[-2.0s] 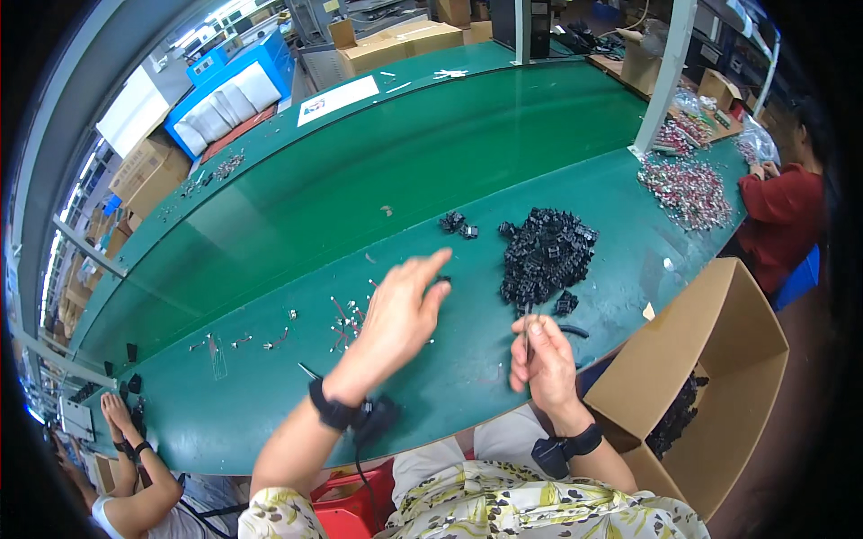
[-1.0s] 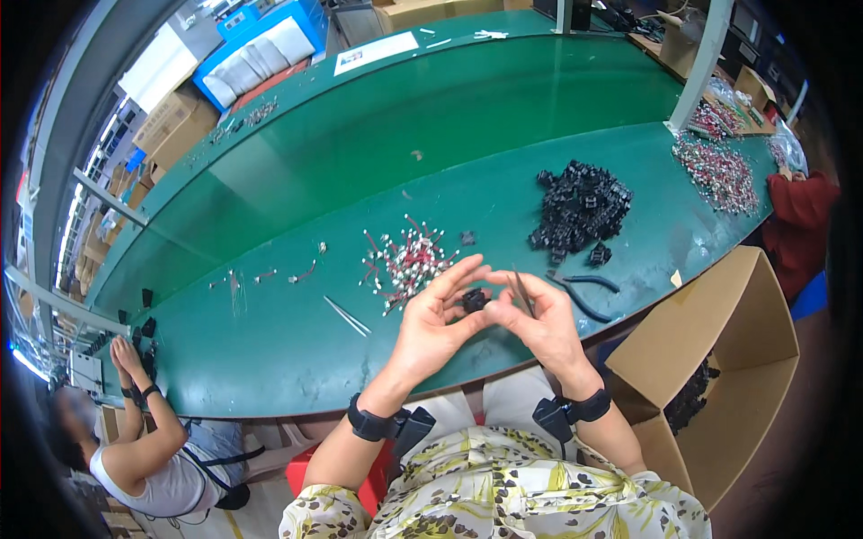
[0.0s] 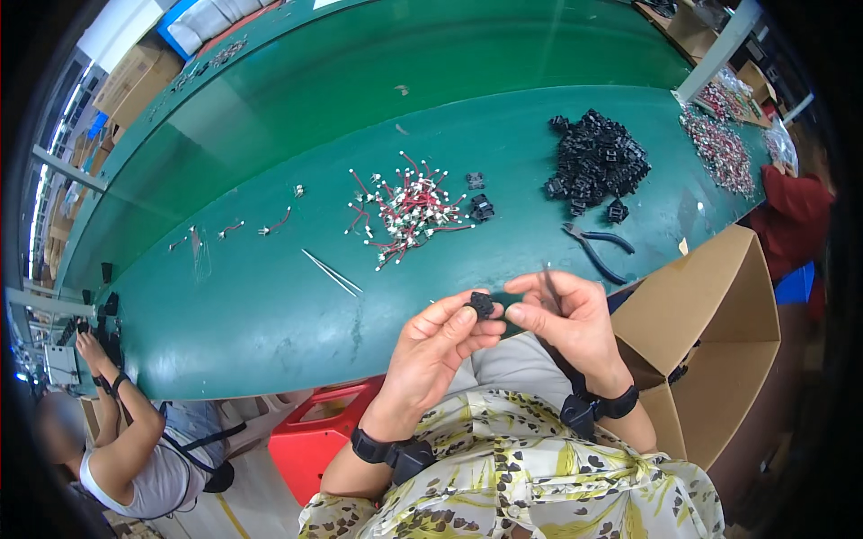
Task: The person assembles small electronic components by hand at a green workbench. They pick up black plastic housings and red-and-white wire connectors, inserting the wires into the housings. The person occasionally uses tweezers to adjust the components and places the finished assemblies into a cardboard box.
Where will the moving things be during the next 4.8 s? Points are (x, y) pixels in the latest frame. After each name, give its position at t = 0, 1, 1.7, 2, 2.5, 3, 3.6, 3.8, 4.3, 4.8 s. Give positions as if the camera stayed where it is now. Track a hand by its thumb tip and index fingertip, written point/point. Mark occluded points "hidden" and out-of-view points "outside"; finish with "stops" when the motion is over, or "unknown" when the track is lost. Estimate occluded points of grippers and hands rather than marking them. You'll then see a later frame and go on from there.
metal tweezers: (553, 292) (485, 313) (456, 225) (458, 230) (531, 330) (573, 335) (540, 351) (535, 348) (532, 338) hidden
black plastic housing: (481, 305) (454, 329) (407, 292) (402, 282) (458, 301) (499, 322) (496, 324) (494, 323) (509, 325) (505, 327)
red-wired white connector: hidden hidden hidden (416, 235) (476, 313) (525, 324) (508, 321) (505, 321) (519, 325) (515, 336)
left hand: (462, 313)/(482, 294) (453, 339)/(463, 314) (410, 309)/(415, 280) (414, 295)/(409, 266) (468, 319)/(458, 280) (499, 342)/(495, 299) (497, 342)/(502, 309) (493, 345)/(500, 308) (490, 322)/(496, 306) (491, 333)/(500, 308)
right hand: (513, 309)/(508, 289) (474, 327)/(459, 313) (445, 237)/(445, 228) (448, 239)/(446, 228) (499, 329)/(496, 310) (532, 333)/(536, 321) (529, 338)/(521, 321) (524, 340)/(516, 321) (528, 340)/(516, 310) (563, 319)/(557, 299)

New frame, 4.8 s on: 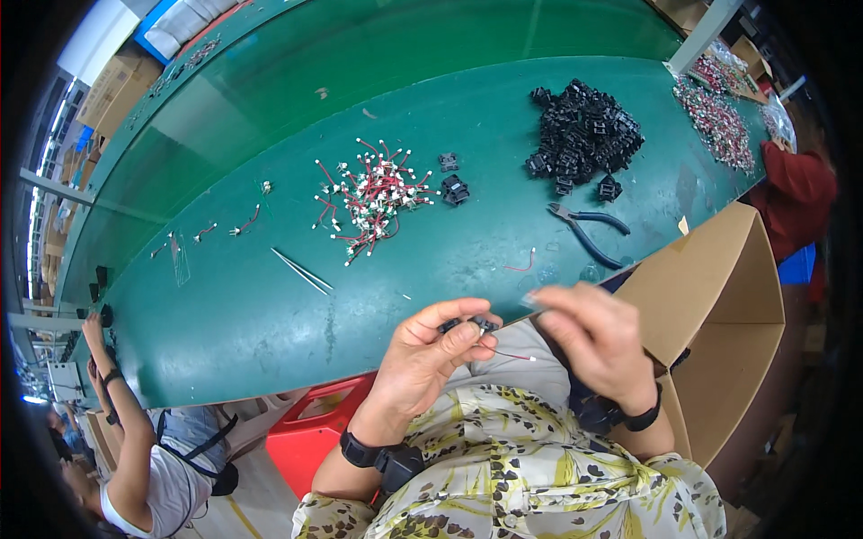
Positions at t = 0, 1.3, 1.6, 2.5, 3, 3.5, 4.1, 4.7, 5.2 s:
metal tweezers: hidden (508, 323) (487, 332) (464, 310) (465, 309) (450, 218) (444, 202) (496, 256) (510, 285)
black plastic housing: (481, 325) (460, 316) (448, 315) (415, 314) (280, 299) (195, 292) stops
black plastic housing: (449, 326) (431, 326) (418, 328) (382, 335) (388, 320) (395, 305) (396, 305) (416, 276) (450, 295)
red-wired white connector: (491, 337) (474, 315) (460, 315) (420, 313) (288, 308) (198, 300) stops
red-wired white connector: hidden hidden hidden hidden hidden hidden (417, 209) (465, 277) (467, 293)
left hand: (469, 330)/(480, 301) (466, 326)/(466, 305) (478, 338)/(476, 315) (419, 328)/(408, 301) (278, 311)/(254, 294) (377, 292)/(405, 271) (375, 315)/(400, 272) (428, 290)/(409, 254) (464, 312)/(443, 279)
right hand: (549, 313)/(541, 291) (510, 336)/(502, 310) (501, 339)/(493, 316) (459, 322)/(453, 300) (456, 323)/(450, 297) (437, 231)/(438, 214) (430, 220)/(433, 212) (478, 277)/(475, 275) (475, 314)/(478, 300)

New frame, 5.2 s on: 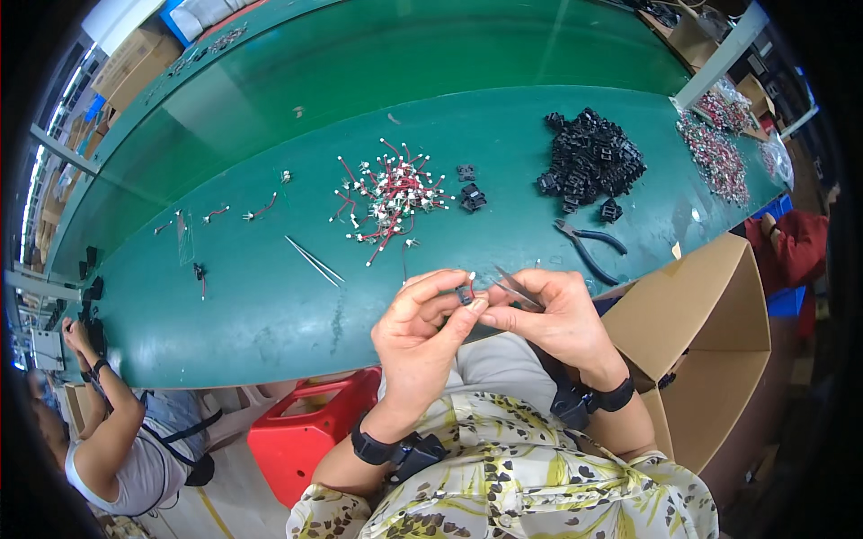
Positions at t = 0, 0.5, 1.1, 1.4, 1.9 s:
metal tweezers: (519, 290) (526, 300) (541, 364) (528, 378) (505, 374)
black plastic housing: (464, 294) (448, 303) (477, 331) (488, 339) (488, 340)
red-wired white connector: (479, 294) (497, 316) (512, 332) (508, 340) (501, 335)
left hand: (475, 312)/(459, 278) (461, 320)/(444, 281) (476, 350)/(477, 303) (490, 363)/(494, 315) (488, 361)/(496, 324)
right hand: (486, 314)/(488, 302) (493, 335)/(488, 308) (523, 348)/(519, 324) (527, 358)/(522, 340) (516, 353)/(508, 341)

